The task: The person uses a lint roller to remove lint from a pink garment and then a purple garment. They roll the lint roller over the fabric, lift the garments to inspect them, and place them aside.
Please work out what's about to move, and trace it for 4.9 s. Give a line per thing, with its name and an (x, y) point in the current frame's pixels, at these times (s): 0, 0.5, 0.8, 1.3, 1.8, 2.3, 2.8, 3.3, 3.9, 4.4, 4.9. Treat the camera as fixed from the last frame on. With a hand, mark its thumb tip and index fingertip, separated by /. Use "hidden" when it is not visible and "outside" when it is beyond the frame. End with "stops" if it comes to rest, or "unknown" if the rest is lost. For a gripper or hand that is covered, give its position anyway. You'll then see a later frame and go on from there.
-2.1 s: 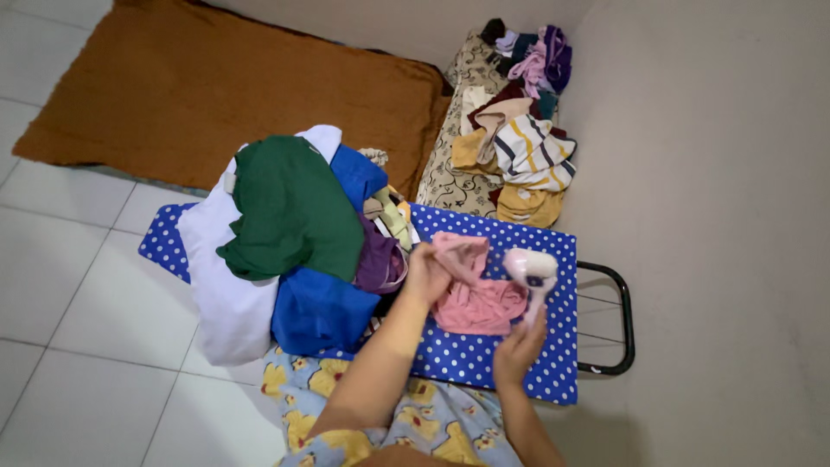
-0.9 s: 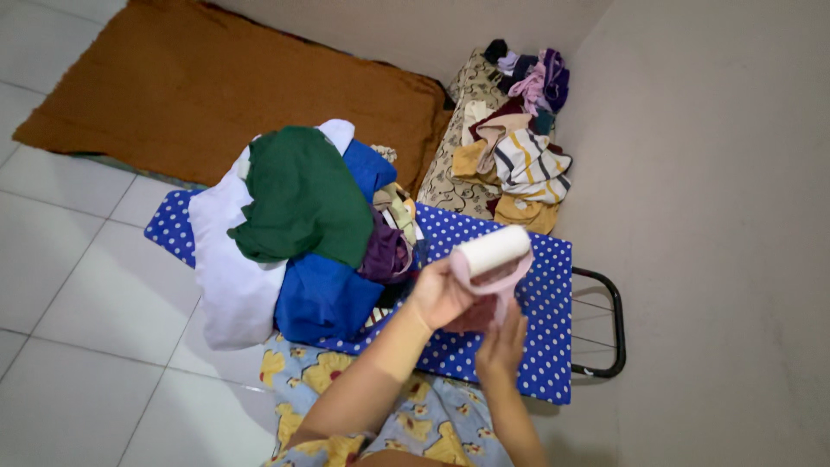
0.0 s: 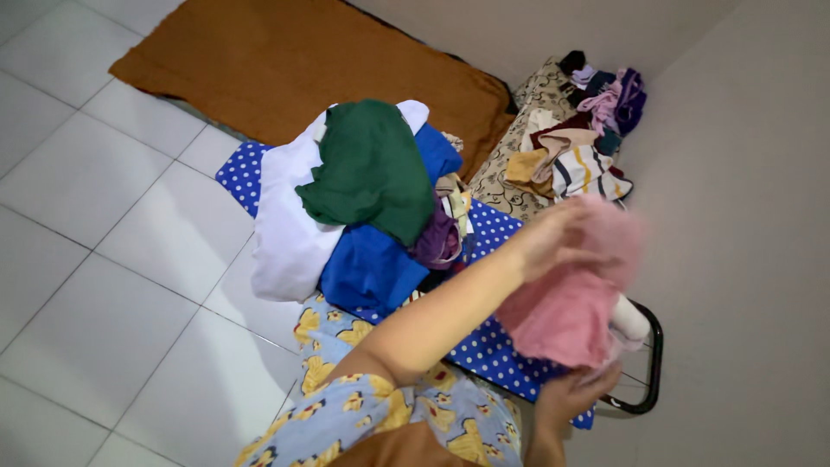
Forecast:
pink underwear: (573, 296) (514, 291) (516, 298) (513, 290) (529, 303) (534, 290) (506, 292) (521, 300) (558, 281) (545, 276) (545, 276)
pink and white lint roller: (625, 331) (587, 311) (587, 311) (574, 302) (655, 321) (606, 294) (584, 283) (727, 335) (674, 347) (526, 288) (556, 329)
left hand: (584, 210)/(598, 212) (499, 329)/(493, 297) (489, 321)/(488, 309) (493, 304)/(493, 301) (475, 294)/(485, 279) (506, 304)/(519, 295) (449, 263)/(458, 252) (412, 236)/(421, 216) (462, 284)/(476, 270) (494, 300)/(492, 266) (494, 310)/(484, 263)
right hand: (579, 364)/(617, 365) (537, 343)/(550, 332) (534, 335)/(550, 328) (526, 336)/(535, 343) (595, 358)/(597, 364) (524, 330)/(545, 317) (541, 323)/(553, 321) (636, 356)/(650, 367) (615, 381)/(634, 378) (521, 339)/(520, 326) (578, 367)/(582, 346)

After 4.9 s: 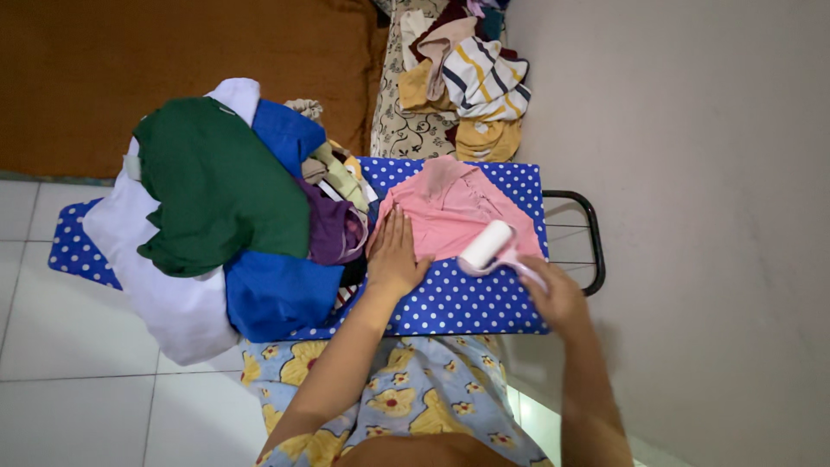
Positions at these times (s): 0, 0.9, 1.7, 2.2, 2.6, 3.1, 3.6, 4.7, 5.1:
pink underwear: (456, 214) (456, 214) (456, 214) (456, 214) (456, 214) (456, 214) (456, 214) (456, 225) (480, 223)
pink and white lint roller: (494, 252) (420, 237) (591, 230) (416, 232) (529, 242) (576, 198) (461, 174) (504, 187) (542, 213)
left hand: (432, 256)/(404, 214) (394, 262)/(386, 239) (393, 258)/(384, 234) (393, 259)/(381, 235) (392, 259)/(379, 233) (431, 273)/(433, 252) (440, 288)/(441, 262) (405, 263)/(402, 240) (447, 243)/(453, 230)
right hand: (525, 281)/(523, 259) (455, 246)/(442, 221) (620, 245)/(630, 228) (444, 242)/(440, 219) (564, 255)/(566, 238) (561, 253)/(580, 230) (458, 213)/(467, 198) (495, 219)/(512, 210) (469, 251)/(521, 222)

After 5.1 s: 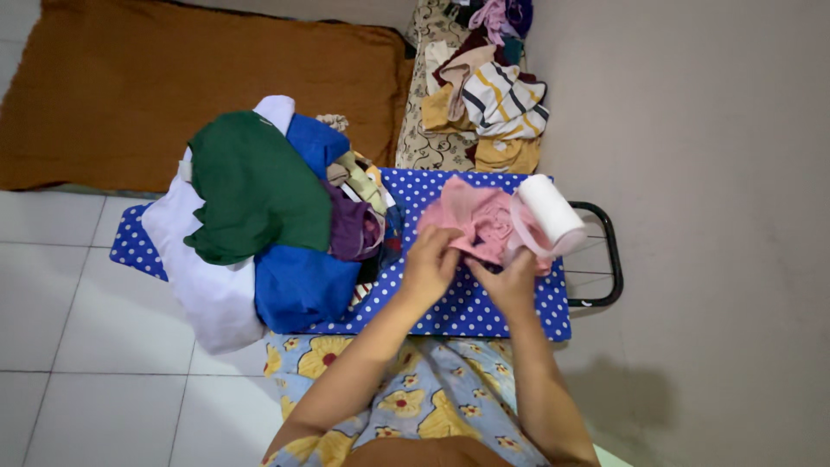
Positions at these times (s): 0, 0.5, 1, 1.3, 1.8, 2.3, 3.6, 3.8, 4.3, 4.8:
pink underwear: (477, 223) (472, 244) (492, 210) (482, 218) (493, 196) (434, 245) (406, 240) stops
pink and white lint roller: (545, 221) (640, 206) (684, 151) (683, 173) (724, 154) (562, 256) (499, 243) (428, 243) (560, 268) (449, 246)
left hand: (452, 249)/(458, 236) (360, 218)/(355, 197) (398, 188)/(393, 193) (352, 188)/(362, 200) (378, 196)/(382, 182) (426, 270)/(424, 258) (420, 262)/(408, 231) (409, 259)/(390, 226) (407, 258)/(391, 226) (401, 266)/(395, 234)
right hand: (475, 259)/(524, 230) (588, 229)/(626, 226) (613, 186)/(645, 176) (609, 231)/(642, 204) (638, 200)/(693, 181) (561, 277)/(553, 278) (518, 262)/(519, 258) (454, 252)/(457, 256) (586, 270)/(595, 275) (464, 245)/(479, 239)

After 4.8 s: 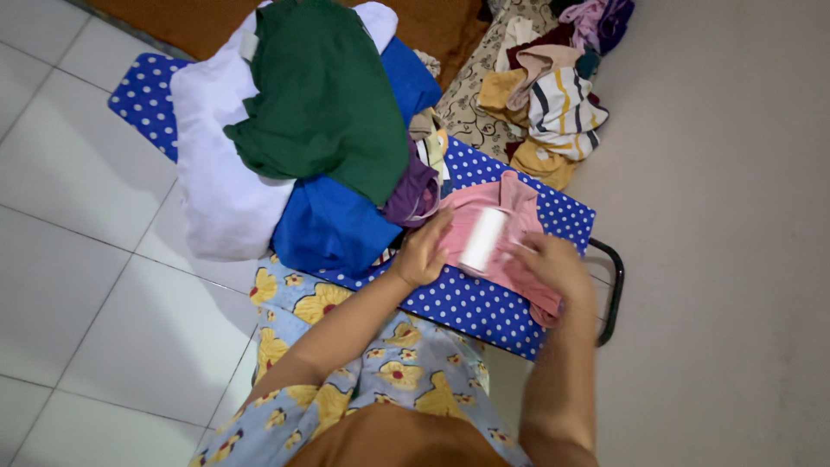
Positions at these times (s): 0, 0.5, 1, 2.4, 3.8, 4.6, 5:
pink underwear: (511, 233) (511, 233) (511, 247) (528, 232) (598, 267) (556, 277) (544, 275)
pink and white lint roller: (490, 243) (526, 266) (634, 295) (614, 270) (636, 257) (616, 284) (626, 278)
left hand: (446, 247)/(448, 212) (463, 253)/(454, 215) (497, 222)/(492, 214) (496, 189)/(505, 171) (579, 201)/(609, 232) (478, 266)/(486, 233) (474, 224)/(469, 217)
right hand: (509, 249)/(520, 247) (548, 275)/(554, 281) (649, 317)/(638, 332) (569, 286)/(587, 283) (523, 242)/(583, 232) (620, 303)/(615, 279) (628, 304)/(616, 278)

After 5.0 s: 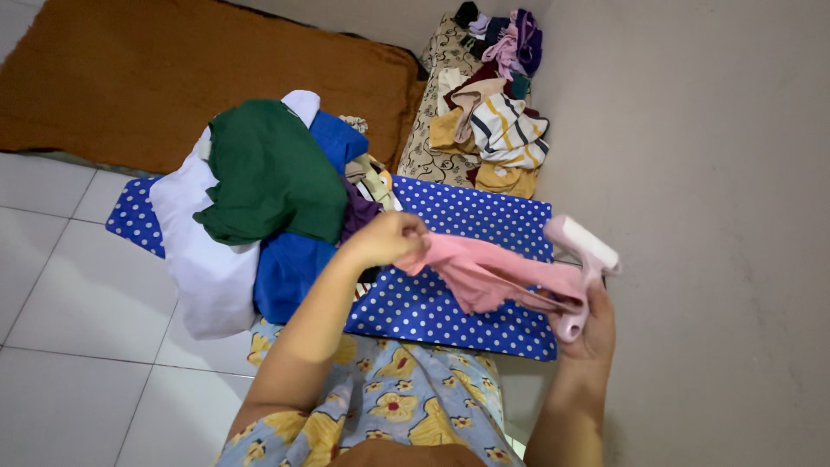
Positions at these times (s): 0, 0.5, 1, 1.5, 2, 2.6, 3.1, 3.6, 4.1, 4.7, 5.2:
pink underwear: (486, 271) (469, 267) (525, 180) (473, 255) (461, 255) (461, 255) (460, 260) (457, 280) (503, 187) (470, 269) (457, 268)
pink and white lint roller: (584, 257) (597, 257) (707, 198) (574, 293) (480, 255) (565, 245) (541, 274) (588, 291) (706, 215) (532, 293) (538, 214)
left hand: (423, 246)/(421, 242) (413, 218)/(420, 213) (447, 132)/(454, 101) (441, 278)/(437, 270) (451, 293)/(436, 249) (438, 269)/(426, 241) (406, 310)/(402, 295) (390, 282)/(391, 285) (422, 167)/(433, 149) (435, 273)/(436, 259) (417, 290)/(413, 282)
right hand: (592, 281)/(577, 260) (554, 299)/(577, 263) (630, 231)/(682, 194) (554, 308)/(557, 308) (488, 255)/(475, 267) (588, 261)/(567, 264) (489, 305)/(524, 289) (540, 303)/(573, 296) (617, 224)/(669, 220) (520, 311)/(517, 311) (480, 235)/(519, 220)

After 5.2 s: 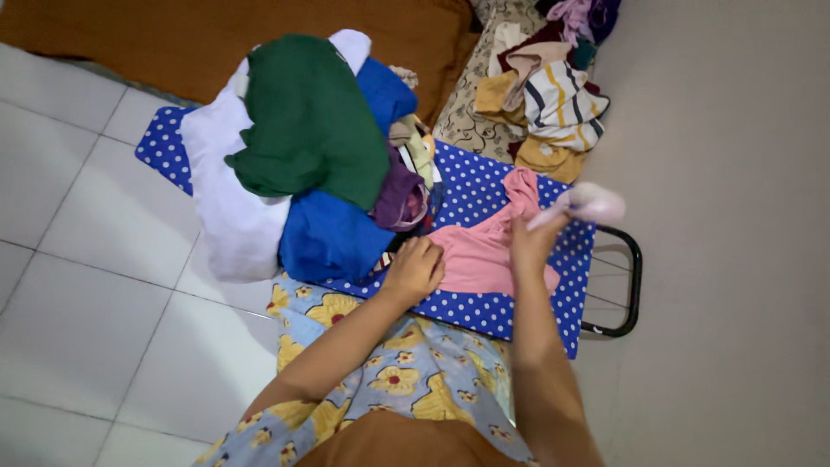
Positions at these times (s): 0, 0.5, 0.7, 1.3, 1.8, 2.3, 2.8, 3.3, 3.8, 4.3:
pink underwear: (488, 249) (481, 234) (477, 229) (487, 227) (487, 227) (487, 227) (473, 237) (468, 242) (488, 236) (489, 241)
pink and white lint roller: (584, 204) (605, 157) (588, 161) (476, 239) (582, 205) (480, 227) (526, 231) (507, 228) (578, 246) (609, 267)
left hand: (442, 264)/(438, 255) (434, 255)/(431, 251) (433, 253)/(432, 245) (432, 260)/(426, 236) (435, 260)/(428, 235) (434, 261)/(424, 230) (422, 251)/(417, 230) (417, 252)/(420, 234) (468, 268)/(471, 252) (510, 264)/(505, 226)
right hand: (515, 216)/(559, 207) (543, 177)/(586, 164) (533, 178)/(563, 168) (493, 239)/(471, 242) (605, 213)/(576, 202) (504, 229)/(486, 224) (542, 242)/(519, 232) (524, 231)/(507, 220) (597, 269)/(563, 273) (602, 293)/(590, 299)

